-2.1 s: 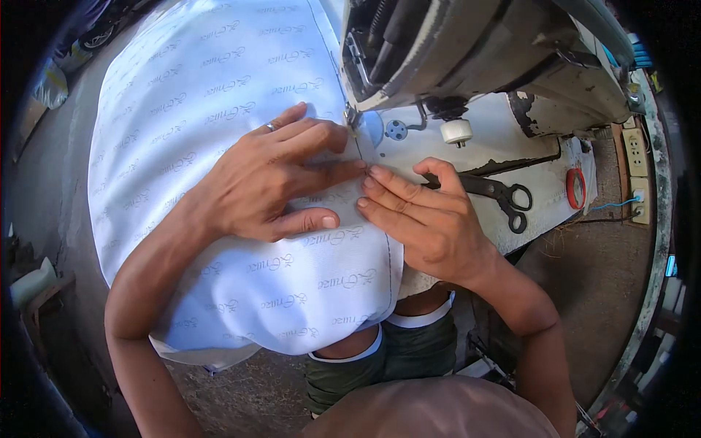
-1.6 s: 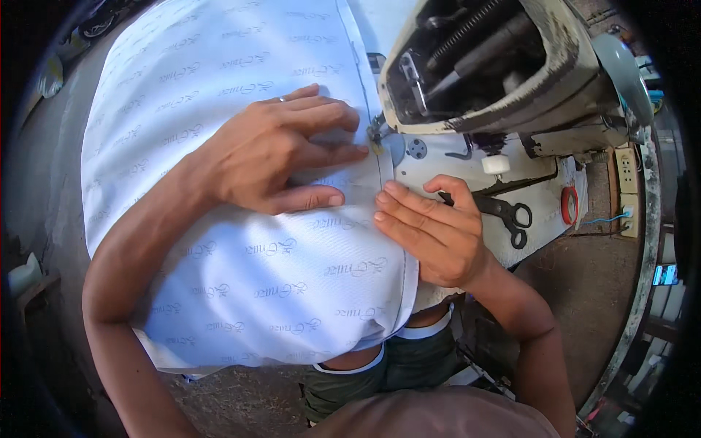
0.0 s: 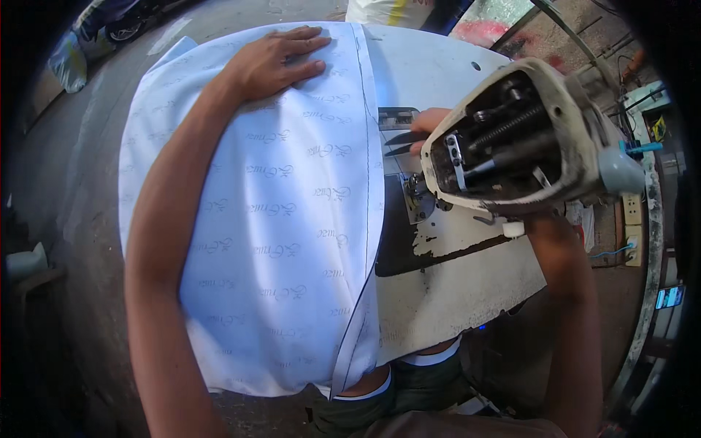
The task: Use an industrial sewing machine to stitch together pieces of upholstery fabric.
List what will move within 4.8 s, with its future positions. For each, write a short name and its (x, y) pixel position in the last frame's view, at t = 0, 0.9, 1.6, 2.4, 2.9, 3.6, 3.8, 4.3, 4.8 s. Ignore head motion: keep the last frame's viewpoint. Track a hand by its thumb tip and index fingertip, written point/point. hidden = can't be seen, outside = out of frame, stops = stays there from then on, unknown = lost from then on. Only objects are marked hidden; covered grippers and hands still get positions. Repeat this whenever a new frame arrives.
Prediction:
blue and white zippered upholstery cover: (268, 208) (245, 358) outside outside (285, 386) (256, 372) (255, 350) (256, 374) (258, 383)
black tailor's scissors: (407, 139) (480, 189) stops
left hand: (322, 68)/(321, 40) (138, 334)/(133, 320) unknown
right hand: (428, 75)/(425, 66) (332, 324)/(337, 278) outside (542, 347)/(432, 283) (376, 417)/(378, 380) (314, 366)/(315, 360) (323, 358)/(326, 354) (306, 329)/(326, 332) (285, 320)/(300, 320)

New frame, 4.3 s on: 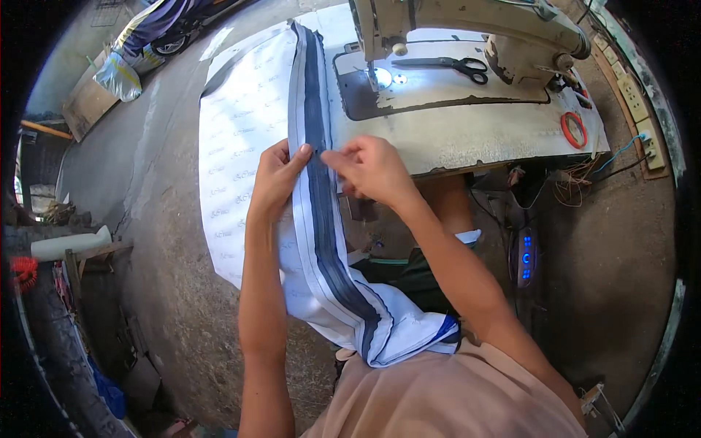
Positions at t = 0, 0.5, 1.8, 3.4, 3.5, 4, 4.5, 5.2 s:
blue and white zippered upholstery cover: (294, 203) (292, 204) (279, 221) (264, 193) (318, 176) (336, 163) (323, 191) (322, 192)
left hand: (309, 149)/(311, 156) (310, 145)/(299, 149) (137, 194)/(128, 184) (249, 33)/(231, 34) (297, 37)/(281, 35) (329, 73)/(325, 64) (347, 108)/(343, 85) (369, 140)/(369, 102)
right hand: (334, 165)/(348, 170) (319, 152)/(328, 151) (187, 116)/(168, 109) (451, 304)/(444, 270) (451, 285)/(452, 255) (445, 233)/(454, 199) (405, 236)/(418, 196) (411, 213)/(415, 203)

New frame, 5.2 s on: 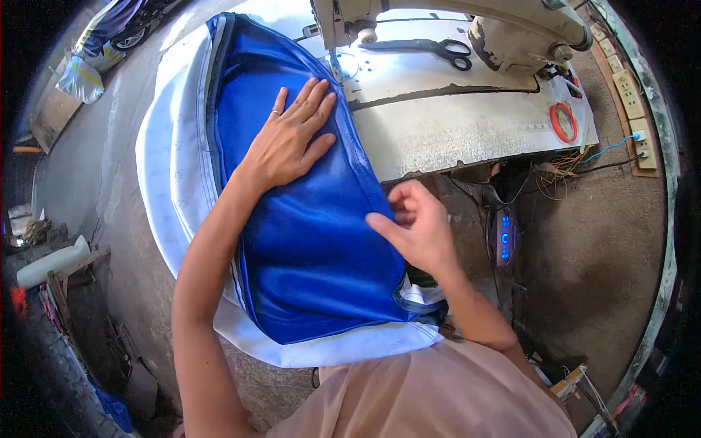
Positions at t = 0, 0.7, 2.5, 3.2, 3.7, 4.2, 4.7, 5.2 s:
blue and white zippered upholstery cover: (285, 203) (292, 203) (278, 173) (284, 174) (282, 166) (279, 157) (279, 166) (275, 158)
left hand: (334, 138)/(333, 94) (363, 157)/(339, 91) (334, 85)/(303, 45) (333, 80)/(304, 38) unknown
right hand: (383, 219)/(388, 208) (572, 135)/(577, 125) (575, 14)/(566, 14) (416, 161)/(377, 131) (360, 166)/(335, 152) (351, 138)/(339, 130) (345, 127)/(336, 122) (343, 130)/(337, 126)

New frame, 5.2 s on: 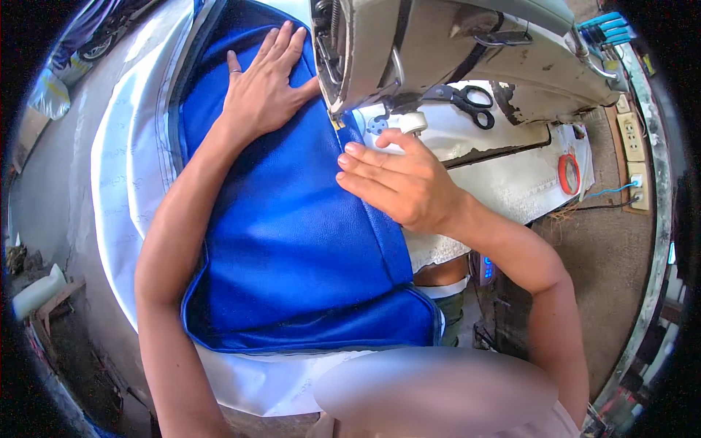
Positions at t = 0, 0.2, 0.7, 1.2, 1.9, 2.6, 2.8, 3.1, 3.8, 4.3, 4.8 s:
blue and white zippered upholstery cover: (263, 214) (262, 210) (255, 195) (255, 189) (259, 195) (263, 197) (257, 196) (260, 194) (270, 190) (264, 234) (260, 247)
black tailor's scissors: (456, 97) (456, 97) (456, 97) (456, 97) (415, 97) (384, 98) (386, 96) (403, 96) (451, 96) (491, 100) (491, 100)
right hand: (354, 182)/(346, 176) (355, 187)/(349, 182) (365, 177)/(355, 171) (374, 176)/(356, 169) (499, 109)/(480, 103) (457, 46)/(409, 62) (469, 61)/(427, 65) (477, 127)/(474, 118) (461, 116)/(457, 98) (387, 289)/(390, 283) (442, 355)/(435, 356)

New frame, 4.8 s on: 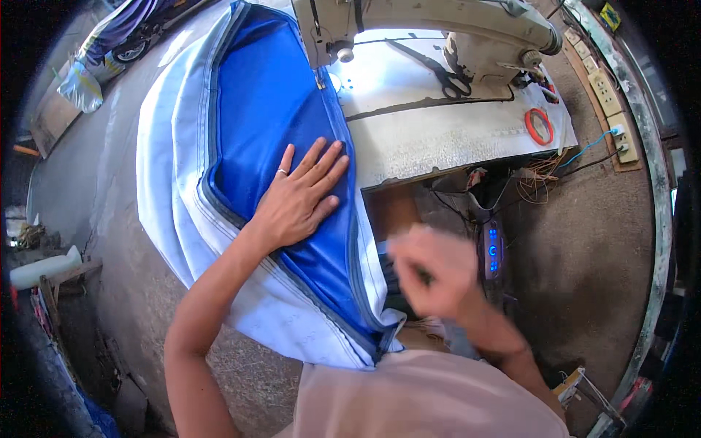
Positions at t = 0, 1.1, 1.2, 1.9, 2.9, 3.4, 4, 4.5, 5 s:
blue and white zippered upholstery cover: (263, 186) (264, 154) (265, 148) (258, 142) (250, 173) (260, 151) (261, 140) (255, 141) (250, 149)
left hand: (332, 191)/(345, 156) (312, 101)/(318, 75) unknown
right hand: (397, 268)/(383, 260) (360, 166)/(347, 156) (359, 164)/(346, 154) (350, 129)/(335, 122) (361, 156)/(337, 138) (359, 165)/(347, 154) (349, 136)/(339, 129) (347, 124)/(337, 118) (350, 140)/(337, 130)

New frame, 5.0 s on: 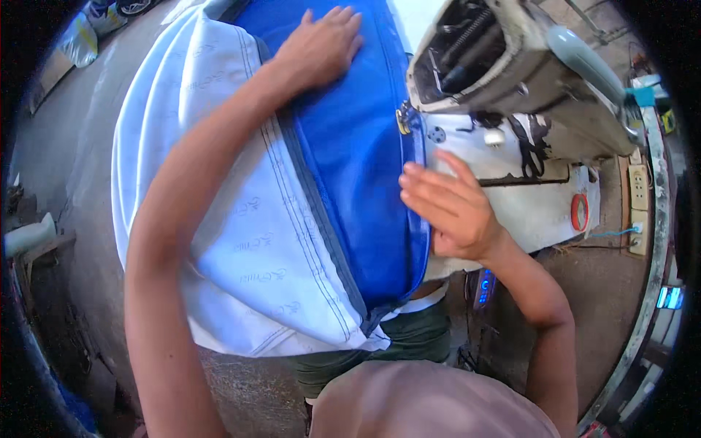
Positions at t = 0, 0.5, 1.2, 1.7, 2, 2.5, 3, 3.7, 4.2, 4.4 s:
blue and white zippered upholstery cover: (279, 181) (289, 174) (298, 167) (289, 158) (264, 177) (268, 185) (280, 174) (278, 157) (287, 154) (260, 155)
black tailor's scissors: (526, 145) (526, 145) (526, 145) (526, 145) (526, 145) (526, 145) (484, 116) (417, 82) (420, 78) (517, 144)
left hand: (365, 48)/(362, 30) (376, 227)/(407, 195) (378, 120)/(390, 87) (372, 75)/(383, 47) (369, 71)/(378, 39) (366, 155)/(378, 114) (375, 118)/(399, 108) (372, 122)/(382, 98) (357, 100)/(354, 69) (361, 95)/(352, 49)
right hand: (422, 208)/(412, 193) (424, 244)/(411, 233) (423, 220)/(413, 204) (422, 189)/(410, 167) (426, 204)/(405, 183) (489, 165)/(480, 151) (487, 151)/(497, 139) (549, 71)/(505, 44) (432, 42)/(427, 24) (448, 99)/(450, 75)

